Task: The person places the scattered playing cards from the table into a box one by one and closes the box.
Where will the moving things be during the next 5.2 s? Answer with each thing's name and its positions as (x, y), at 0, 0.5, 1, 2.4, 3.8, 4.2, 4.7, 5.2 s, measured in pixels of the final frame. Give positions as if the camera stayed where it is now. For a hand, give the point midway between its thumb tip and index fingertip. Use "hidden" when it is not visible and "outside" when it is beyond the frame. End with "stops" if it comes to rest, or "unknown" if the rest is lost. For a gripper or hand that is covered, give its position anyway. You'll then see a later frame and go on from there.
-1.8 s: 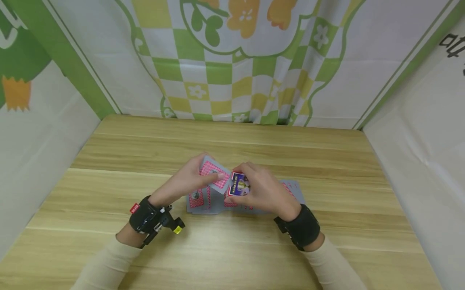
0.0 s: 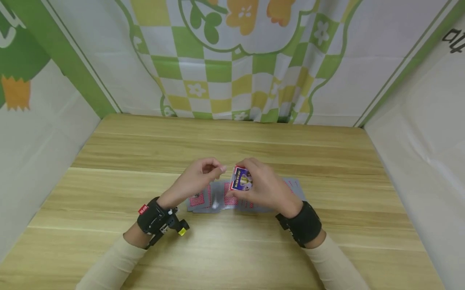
red-backed playing card: (197, 198) (197, 198) (196, 193) (217, 172) hidden hidden hidden hidden
left hand: (218, 171) (192, 188) (191, 191) (213, 165) (220, 174) (198, 183) (193, 187) (191, 189)

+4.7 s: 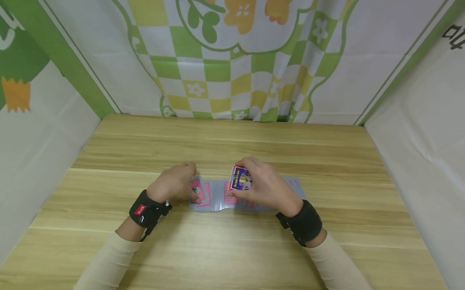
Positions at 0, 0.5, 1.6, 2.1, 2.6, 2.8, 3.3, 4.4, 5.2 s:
red-backed playing card: (196, 192) (197, 190) (215, 170) (230, 175) (229, 176) hidden hidden hidden hidden
red-backed playing card: hidden hidden (204, 196) (204, 196) (204, 196) (204, 196) (204, 196) (203, 195) (208, 172)
left hand: (193, 187) (191, 189) (211, 167) (225, 173) (218, 177) (220, 180) (206, 178) (199, 192) (206, 169)

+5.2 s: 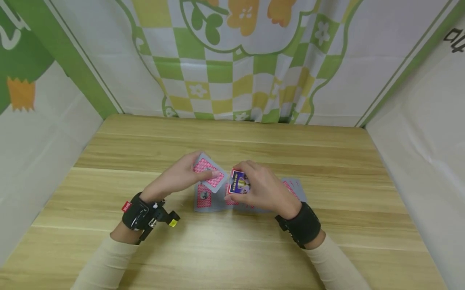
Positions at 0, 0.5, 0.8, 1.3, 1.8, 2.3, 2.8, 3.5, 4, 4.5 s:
purple playing card box: (241, 183) (242, 181) (243, 179) (248, 176) (244, 180) stops
red-backed playing card: (210, 172) (218, 172) (223, 173) (234, 173) hidden hidden hidden hidden hidden hidden
red-backed playing card: (204, 197) (204, 197) (204, 197) (204, 197) (204, 197) (204, 197) (204, 197) (204, 195) (210, 182) (213, 172)
left hand: (208, 170) (214, 168) (220, 169) (216, 166) (226, 179) (211, 180) (200, 193) (200, 193) (206, 181) (209, 168)

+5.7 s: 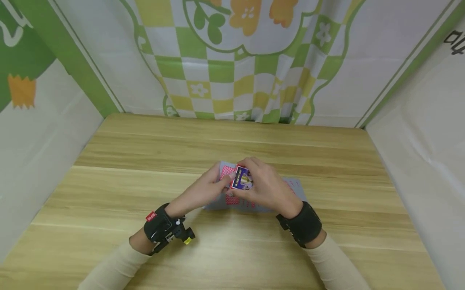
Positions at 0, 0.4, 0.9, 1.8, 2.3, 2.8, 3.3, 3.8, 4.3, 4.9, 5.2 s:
red-backed playing card: (208, 193) (208, 193) (208, 193) (208, 190) (206, 191) (214, 172) (220, 170) (233, 173) hidden hidden hidden
left hand: (226, 171) (218, 170) (221, 175) (203, 189) (204, 187) (210, 168) (216, 164) (219, 167) (225, 179) (210, 180) (205, 185)

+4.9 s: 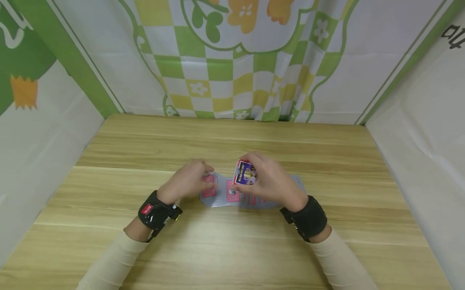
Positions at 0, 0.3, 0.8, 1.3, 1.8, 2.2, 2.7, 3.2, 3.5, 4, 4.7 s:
red-backed playing card: (209, 187) (209, 186) (209, 187) (209, 183) (216, 168) (221, 167) (226, 168) (231, 171) hidden hidden hidden
left hand: (210, 178) (206, 183) (204, 184) (207, 179) (212, 165) (217, 162) (217, 164) (224, 175) (234, 174) (223, 168) (205, 187)

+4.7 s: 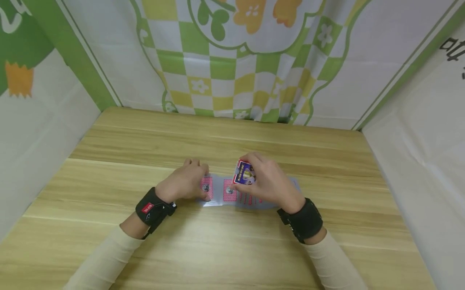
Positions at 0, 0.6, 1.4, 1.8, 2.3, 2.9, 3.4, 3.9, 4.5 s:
red-backed playing card: (206, 188) (208, 178) (217, 165) (221, 167) (222, 167) (221, 166) (229, 171) hidden hidden
left hand: (203, 186) (206, 172) (213, 162) (217, 162) (217, 162) (218, 161) (225, 168) (224, 171) (203, 179)

